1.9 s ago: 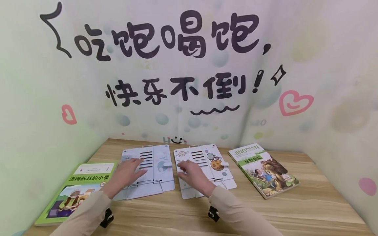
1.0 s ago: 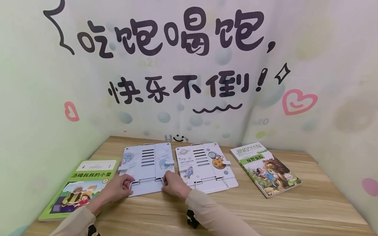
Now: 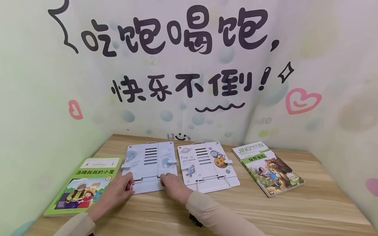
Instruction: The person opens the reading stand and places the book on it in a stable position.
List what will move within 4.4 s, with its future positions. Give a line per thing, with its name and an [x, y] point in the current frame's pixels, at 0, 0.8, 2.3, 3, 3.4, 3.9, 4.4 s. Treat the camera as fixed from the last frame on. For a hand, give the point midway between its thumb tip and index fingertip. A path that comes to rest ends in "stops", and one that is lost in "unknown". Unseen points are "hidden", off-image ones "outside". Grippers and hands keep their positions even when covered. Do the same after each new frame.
left hand: [133, 188] [124, 159] [124, 160] [123, 158] [122, 157] [120, 158] [118, 143]
right hand: [164, 185] [175, 156] [174, 155] stops

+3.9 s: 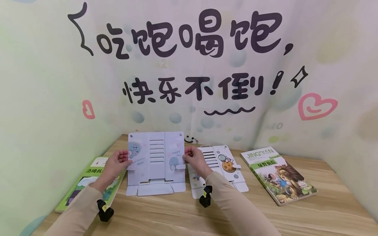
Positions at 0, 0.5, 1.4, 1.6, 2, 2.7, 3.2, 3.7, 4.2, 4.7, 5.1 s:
light blue reading stand: [157, 161] [156, 162] [155, 164] [155, 164] [152, 167] [148, 181] [147, 183] [146, 184] [148, 183] [151, 180] [149, 179]
left hand: [129, 158] [128, 143] [170, 135] [170, 136] [166, 141] [161, 157] [158, 160] [158, 161] [161, 161] [161, 157] [160, 157]
right hand: [183, 155] [184, 155] [183, 159] [184, 160] [187, 157] [184, 161] [185, 162] [186, 162] [182, 162] [188, 164] [168, 175]

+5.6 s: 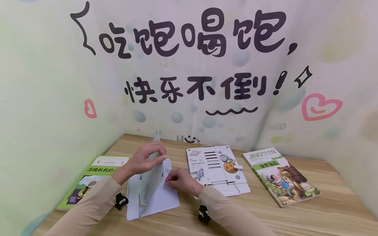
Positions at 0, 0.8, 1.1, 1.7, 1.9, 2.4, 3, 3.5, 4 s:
light blue reading stand: [151, 179] [152, 180] [152, 180] [153, 178] [152, 175] [152, 176] [156, 163] [154, 159] [153, 160]
left hand: [164, 158] [167, 159] [166, 160] [164, 145] [157, 135] [152, 146] [139, 144] [128, 151] [126, 154]
right hand: [166, 184] [168, 187] [168, 188] [168, 194] [159, 200] [153, 197] [177, 169] [180, 154] [180, 151]

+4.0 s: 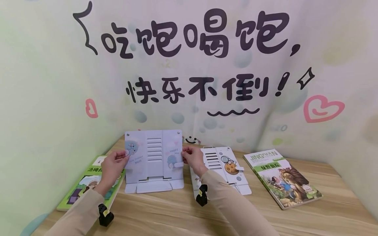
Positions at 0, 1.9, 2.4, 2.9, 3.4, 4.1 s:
green book with cartoon man and child: [94, 181] [99, 182] [97, 184] [93, 184] [122, 152] [152, 135]
right hand: [181, 152] [113, 197] [113, 199] [116, 191] [145, 157] [173, 140]

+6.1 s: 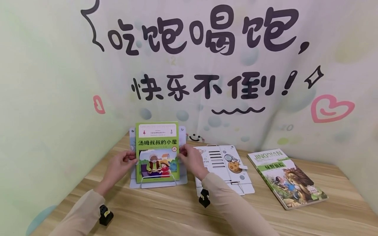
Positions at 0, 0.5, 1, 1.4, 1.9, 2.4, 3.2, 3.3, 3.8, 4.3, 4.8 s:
left hand: [136, 156] [145, 151] [183, 168] [198, 177] [204, 184] [210, 189] [210, 191] [210, 192] [209, 192] [209, 192] [203, 178]
right hand: [178, 153] [199, 148] [230, 160] [246, 172] [243, 181] [240, 186] [241, 188] [241, 188] [243, 190] [243, 190] [245, 179]

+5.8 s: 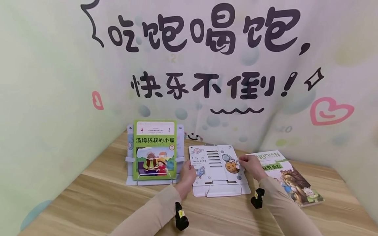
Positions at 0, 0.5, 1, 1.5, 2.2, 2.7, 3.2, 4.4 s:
white space-themed reading stand: [216, 168] [216, 168] [217, 167] [220, 167] [221, 166] [223, 165] [222, 164] [223, 170]
left hand: [192, 163] [190, 163] [191, 163] [193, 162] [195, 160] [195, 158] [194, 154] [240, 145]
right hand: [239, 162] [238, 162] [240, 161] [242, 159] [246, 159] [249, 160] [250, 163] [252, 178]

